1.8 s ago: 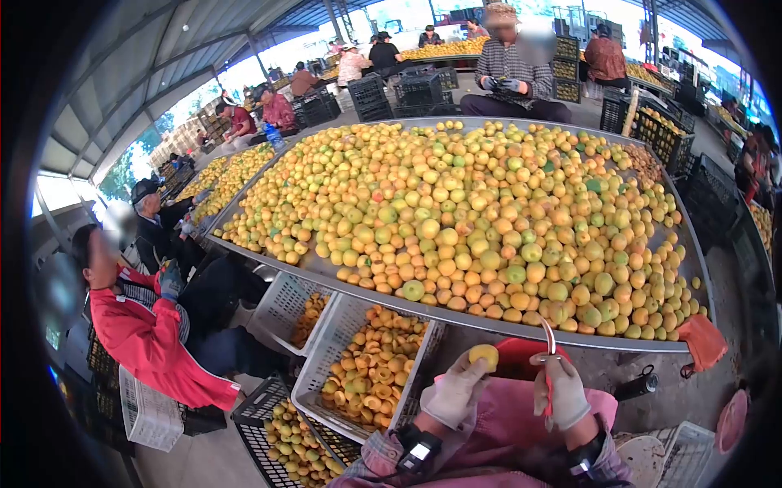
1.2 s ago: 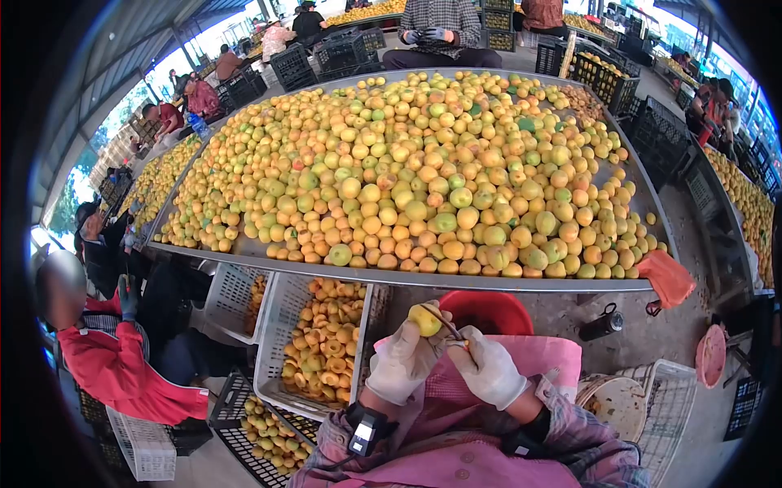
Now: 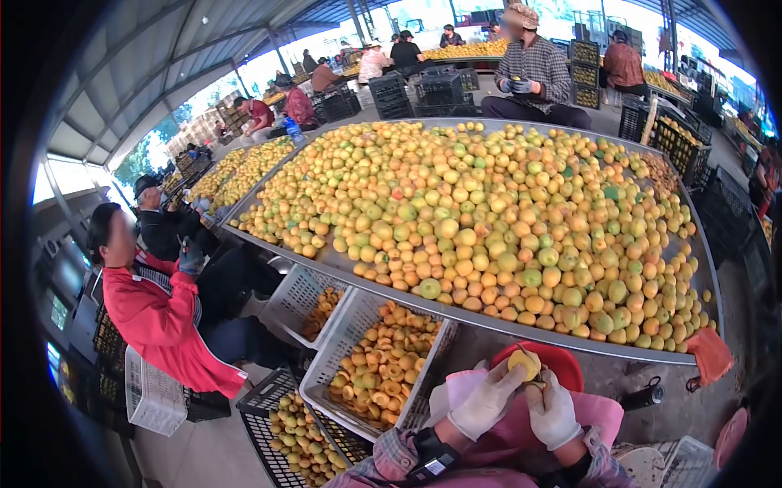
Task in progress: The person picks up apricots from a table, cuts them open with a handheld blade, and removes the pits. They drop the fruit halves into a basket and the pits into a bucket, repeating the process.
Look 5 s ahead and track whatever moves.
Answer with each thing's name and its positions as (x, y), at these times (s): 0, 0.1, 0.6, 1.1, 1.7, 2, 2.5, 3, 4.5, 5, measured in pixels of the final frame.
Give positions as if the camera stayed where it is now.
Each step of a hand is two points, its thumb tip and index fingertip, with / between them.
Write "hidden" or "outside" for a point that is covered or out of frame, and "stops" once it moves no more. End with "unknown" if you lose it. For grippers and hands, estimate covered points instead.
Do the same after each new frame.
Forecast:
red-handled curved pitting knife: (538, 381) (537, 381) (535, 384) (537, 384) (542, 387) (541, 388) (543, 394) (546, 399) (536, 399) (534, 403)
yellow-green apricot: (524, 365) (522, 365) (526, 365) (523, 366) (524, 367) (529, 367) (530, 379) (532, 382) (515, 375) (515, 381)
left hand: (519, 368)/(532, 359) (521, 370)/(529, 359) (526, 373)/(532, 356) (525, 378)/(530, 352) (526, 378)/(529, 354) (538, 382)/(532, 347) (532, 397)/(534, 355) (539, 403)/(534, 360) (531, 392)/(524, 372) (522, 391)/(517, 375)
right hand: (531, 388)/(536, 371) (532, 391)/(535, 383) (524, 390)/(535, 381) (525, 391)/(533, 378) (528, 393)/(537, 382) (526, 394)/(534, 382) (528, 402)/(536, 387) (529, 405)/(535, 387) (518, 402)/(539, 362) (507, 407)/(521, 359)

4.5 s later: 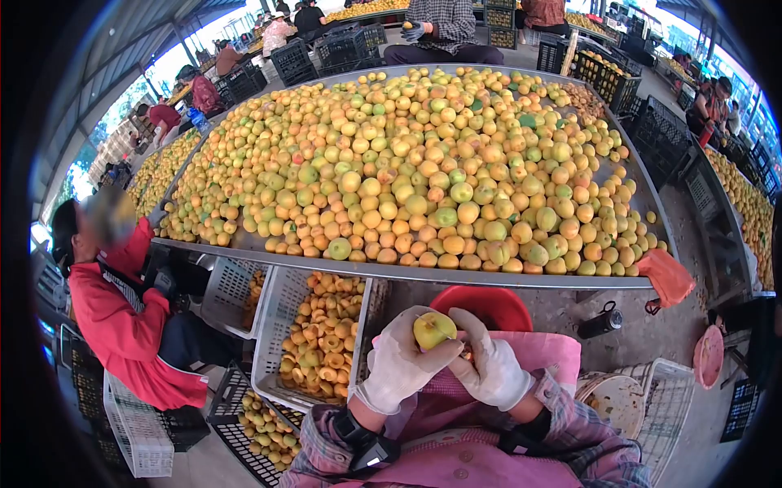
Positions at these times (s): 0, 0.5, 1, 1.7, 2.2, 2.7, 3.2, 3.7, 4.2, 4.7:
red-handled curved pitting knife: (466, 354) (466, 358) (468, 378) (467, 359) (475, 366) (469, 366) (552, 319) (558, 339) (537, 308) (524, 309)
yellow-green apricot: (434, 331) (438, 336) (443, 367) (440, 343) (449, 352) (445, 352) (441, 360) (456, 373) stops
left hand: (456, 347)/(443, 325) (450, 346)/(441, 328) (464, 379)/(456, 361) (454, 358)/(450, 330) (463, 379)/(464, 340) (453, 379)/(461, 336) (450, 388)/(461, 340) (459, 401)/(477, 355) (460, 361)/(478, 349) (461, 373)/(463, 349)
right hand: (445, 360)/(458, 311) (437, 367)/(438, 310) (446, 402)/(428, 350) (445, 371)/(455, 315) (447, 383)/(442, 326) (444, 378)/(444, 326) (509, 318)/(493, 297) (512, 325)/(501, 315) (505, 289)/(485, 295) (492, 293)/(478, 299)

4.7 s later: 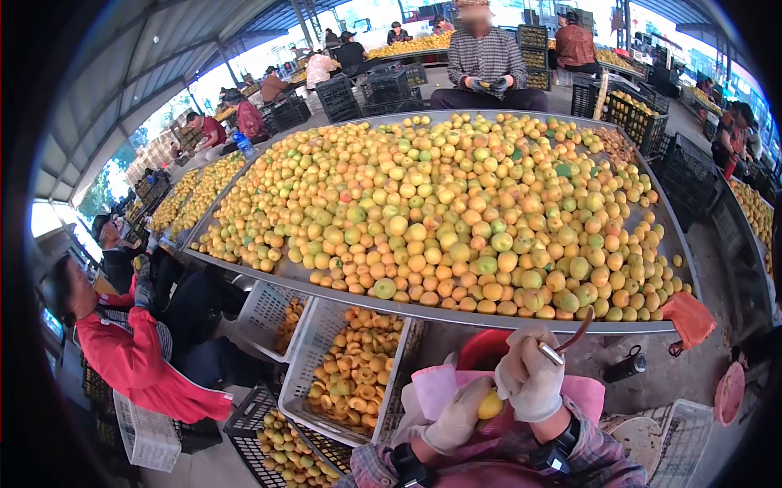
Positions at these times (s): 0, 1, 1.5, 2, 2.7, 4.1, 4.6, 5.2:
red-handled curved pitting knife: (555, 351) (473, 401) (529, 341) (496, 340) (447, 398) (490, 374) stops
yellow-green apricot: (489, 404) (477, 395) (471, 391) (454, 375) hidden (460, 382) (460, 387) (466, 383)
left hand: (493, 408)/(497, 386) (465, 393)/(477, 395) (470, 394)/(474, 370) (465, 377)/(467, 357) (464, 394)/(463, 380) (480, 397)/(470, 360) (466, 387)/(466, 368) (451, 361)/(459, 359)
right hand: (528, 338)/(516, 342) (449, 401)/(444, 388) (509, 328)/(495, 342) (458, 337)/(458, 342) (438, 391)/(452, 388) (469, 372)/(459, 376) (470, 376)/(463, 379) (474, 372)/(462, 372)

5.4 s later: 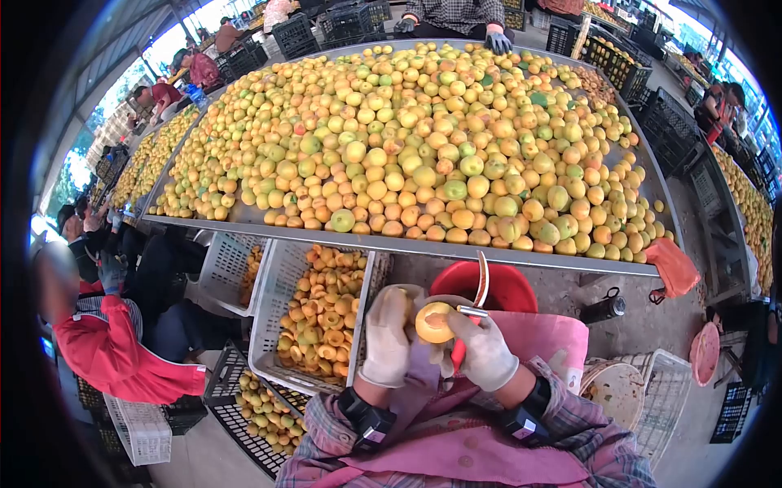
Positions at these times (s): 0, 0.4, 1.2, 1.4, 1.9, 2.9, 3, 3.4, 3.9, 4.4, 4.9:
red-handled curved pitting knife: (470, 318) (473, 320) (485, 321) (483, 317) (476, 306) (596, 301) (597, 304) (603, 322) (584, 308) (515, 326) (569, 296)
yellow-green apricot: (435, 322) (435, 323) (445, 315) (442, 313) (435, 304) (456, 324) (460, 326) (467, 329) (467, 334) (459, 349) (467, 350)
left hand: (409, 304)/(413, 298) (360, 311)/(347, 285) (447, 328)/(445, 311) (440, 325)/(437, 313) (358, 312)/(359, 296) (480, 336)/(478, 312) (483, 338)/(482, 313) (490, 342)/(491, 320) (488, 341)/(491, 323) (463, 353)/(465, 316) (490, 354)/(485, 324)
right hand: (452, 312)/(429, 307) (452, 314)/(433, 300) (460, 317)/(445, 298) (459, 314)/(444, 297) (456, 301)/(440, 283) (529, 289)/(535, 302) (541, 288)/(544, 307) (576, 291)/(542, 330) (542, 289)/(526, 324) (468, 346)/(466, 333) (500, 311)/(516, 319)

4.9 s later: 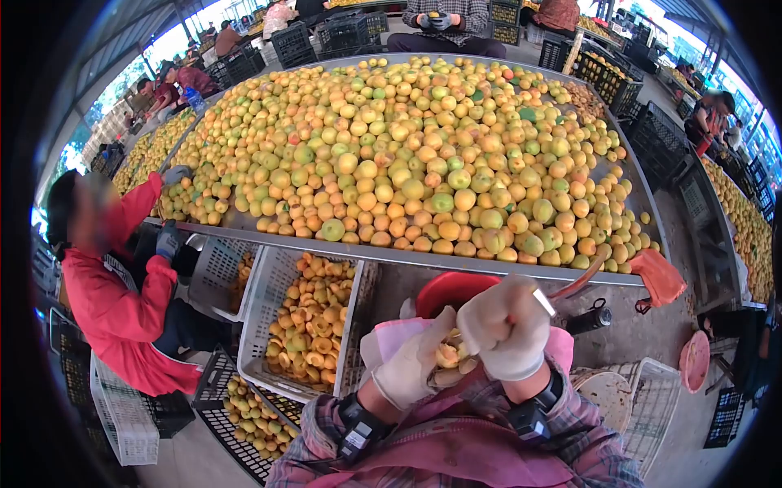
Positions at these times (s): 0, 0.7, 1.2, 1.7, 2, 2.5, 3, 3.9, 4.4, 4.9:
red-handled curved pitting knife: (545, 301) (439, 318) (425, 329) (447, 312) (503, 293) (549, 254) (607, 235) (588, 219) (595, 243) (490, 296)
yellow-green apricot: (450, 354) (414, 311) (400, 322) (368, 316) hidden hidden hidden hidden hidden hidden
orange-yellow apricot: hidden hidden hidden hidden hidden hidden hidden (584, 221) (571, 236) (457, 291)
left hand: (471, 358)/(467, 330) (417, 314)/(418, 299) (391, 314)/(407, 312) (340, 301)/(371, 303) (294, 303)/(306, 301) (358, 271)/(368, 272) (422, 278)/(433, 280) (433, 280)/(443, 282) (451, 278)/(467, 284) (446, 293)/(461, 279)
right hand: (479, 315)/(494, 322) (415, 325)/(410, 323) (406, 342)/(401, 323) (421, 315)/(423, 298) (485, 288)/(486, 278) (533, 252)/(531, 247) (594, 233)/(596, 230) (582, 223)/(590, 215) (583, 244)/(578, 226) (469, 306)/(468, 272)

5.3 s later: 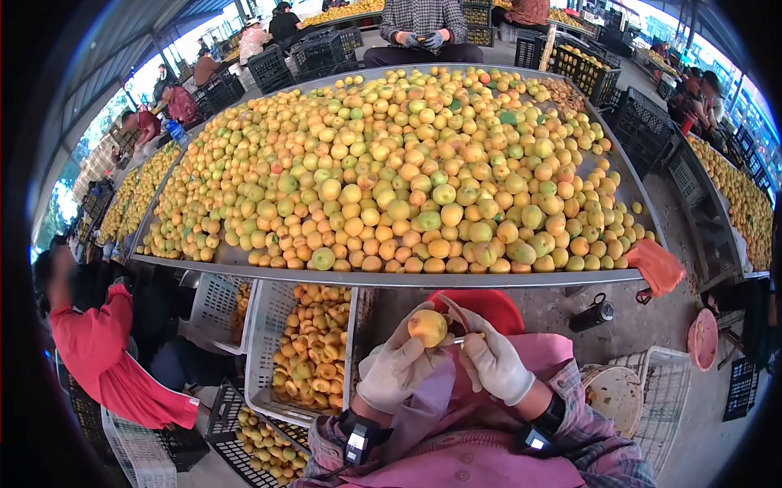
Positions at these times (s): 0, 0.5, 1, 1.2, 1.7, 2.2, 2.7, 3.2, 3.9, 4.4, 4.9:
red-handled curved pitting knife: (466, 335) (467, 335) (474, 348) (484, 350) (509, 363) (511, 366) (500, 364) (491, 375) (593, 396) (651, 439) (650, 439)
orange-yellow apricot: (426, 328) (425, 335) (420, 342) (429, 346) (461, 359) (459, 360) (455, 338) (443, 328) (555, 335) (639, 395) (638, 400)
left hand: (415, 336)/(430, 310) (430, 350)/(427, 314) (425, 362)/(428, 322) (432, 368)/(438, 324) (460, 378)/(465, 338) (461, 379)/(465, 339) (463, 356)/(449, 314) (456, 347)/(435, 305) (547, 345)/(568, 328) (635, 414)/(646, 381) (631, 412)/(648, 384)
right hand: (469, 338)/(453, 321) (469, 338)/(452, 313) (474, 356)/(475, 354) (483, 361)/(481, 354) (506, 374)/(506, 362) (508, 376)/(510, 368) (499, 359)/(490, 381) (500, 355)/(485, 392) (593, 378)/(601, 405) (651, 432)/(656, 444) (648, 433)/(655, 444)

